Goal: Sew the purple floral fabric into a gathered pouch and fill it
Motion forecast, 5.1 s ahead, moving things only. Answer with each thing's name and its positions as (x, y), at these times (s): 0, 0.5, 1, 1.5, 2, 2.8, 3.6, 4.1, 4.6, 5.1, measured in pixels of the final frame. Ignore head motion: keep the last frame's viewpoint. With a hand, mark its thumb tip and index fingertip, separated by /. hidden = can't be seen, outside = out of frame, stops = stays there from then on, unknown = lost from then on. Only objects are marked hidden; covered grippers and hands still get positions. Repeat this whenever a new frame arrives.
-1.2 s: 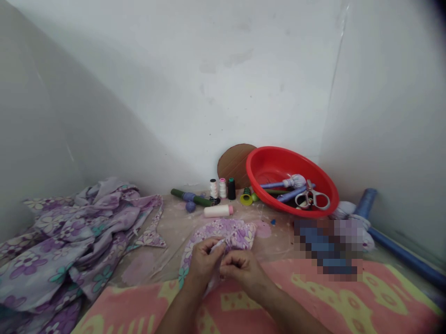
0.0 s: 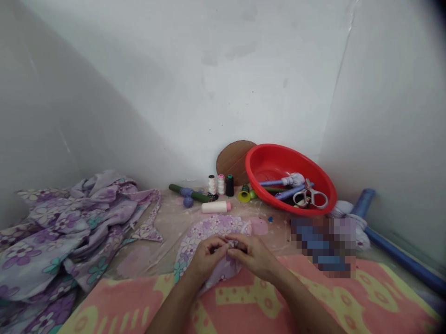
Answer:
small purple floral fabric piece: (213, 238) (223, 243) (223, 240) stops
left hand: (228, 244)/(230, 254) (220, 253)/(213, 259) (210, 238)/(209, 243) (219, 239)/(212, 244) (227, 244)/(221, 252) (230, 245)/(225, 244) (225, 243)/(217, 244) (223, 242)/(214, 243) stops
right hand: (231, 251)/(225, 241) (240, 235)/(244, 244) (242, 230)/(246, 238) (239, 234)/(243, 243) (236, 236)/(241, 244) (241, 237)/(240, 232) (241, 240)/(235, 243) (242, 240)/(232, 235) (242, 241)/(230, 236) (244, 242)/(230, 239)

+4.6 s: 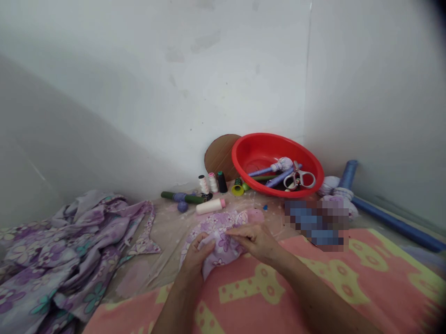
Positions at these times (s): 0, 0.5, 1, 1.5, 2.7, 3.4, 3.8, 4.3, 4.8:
small purple floral fabric piece: (219, 237) (218, 237) (219, 237) (218, 237) (220, 238) (218, 241) (218, 242) (217, 245) (218, 246)
sewing needle with white thread: (228, 234) (227, 235) (227, 235) (227, 238) (233, 241) (238, 248) stops
left hand: (216, 242)/(210, 243) (216, 243)/(209, 246) (217, 243)/(210, 246) (221, 244)/(217, 248) (225, 249)/(221, 258) (223, 249)/(219, 255) (225, 250)/(219, 256) (225, 251)/(223, 256) (222, 249)/(218, 257)
right hand: (236, 237)/(224, 234) (238, 238)/(225, 237) (240, 240)/(225, 240) (238, 244)/(230, 244) (237, 250)/(232, 254) (244, 255)/(237, 257) (243, 257)/(235, 258) (238, 255)/(238, 258) (242, 255)/(236, 259)

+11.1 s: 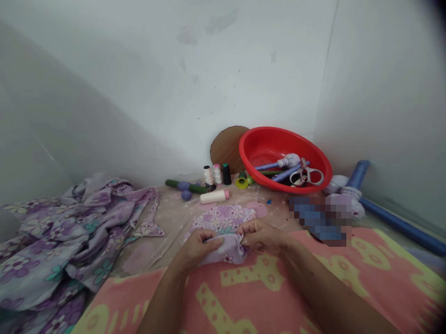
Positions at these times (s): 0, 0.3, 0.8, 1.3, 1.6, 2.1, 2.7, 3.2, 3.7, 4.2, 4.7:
sewing needle with white thread: (240, 238) (239, 238) (239, 238) (237, 236) (239, 237) (241, 238) (240, 240) (235, 237) (232, 235) (228, 233) hidden
left hand: (224, 239)/(217, 250) (224, 240)/(219, 250) (227, 241)/(223, 252) (232, 243)/(228, 252) (230, 243)/(226, 251) (229, 244)/(223, 252) (229, 244)/(227, 253) (229, 242)/(225, 251) (231, 239)/(228, 246) (228, 232)/(226, 240) (230, 233)/(230, 237)
right hand: (243, 243)/(240, 241) (244, 242)/(241, 240) (242, 243)/(238, 242) (241, 244)/(235, 242) (244, 243)/(238, 244) (245, 246)/(240, 245) (245, 248)/(240, 247) (236, 244)/(236, 241) (233, 239)/(232, 236) (232, 233)/(231, 224) (229, 238)/(225, 239)

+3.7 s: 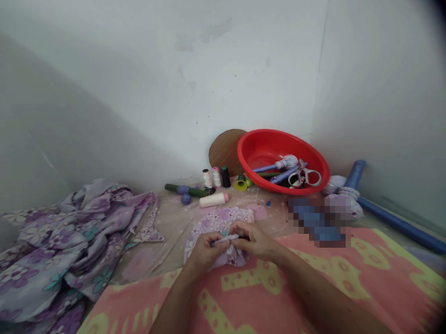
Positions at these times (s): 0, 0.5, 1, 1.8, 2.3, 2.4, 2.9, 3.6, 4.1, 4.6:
sewing needle with white thread: (231, 238) (228, 236) hidden hidden (222, 240) (222, 239) (227, 235) (227, 234) (215, 295) (234, 245)
left hand: (231, 243)/(228, 250) (227, 236)/(226, 244) (230, 237)/(230, 240) (217, 229)/(216, 235) (222, 235)/(224, 240) (222, 235)/(226, 240) (221, 234)/(224, 237) (224, 234)/(226, 239) (218, 230)/(218, 234) (213, 226)/(214, 229)
right hand: (233, 243)/(232, 239) (232, 236)/(230, 227) (228, 241)/(225, 242) (237, 234)/(242, 237) (224, 240)/(228, 242) (225, 239)/(229, 242) (228, 234)/(234, 243) (227, 236)/(233, 242) outside (235, 253)/(242, 257)

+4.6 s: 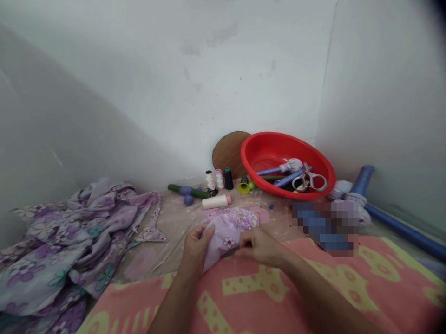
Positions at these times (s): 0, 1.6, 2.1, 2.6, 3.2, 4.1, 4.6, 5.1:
small purple floral fabric piece: (226, 233) (230, 232) (227, 232) (226, 232) (223, 233) (226, 231) (219, 226) (216, 234)
left hand: (216, 228)/(216, 231) (221, 232)/(221, 238) (220, 228)/(219, 234) (216, 227)/(218, 230) (228, 236)/(228, 244) (214, 238)/(214, 237) (207, 234)/(200, 242) (204, 225)/(200, 231)

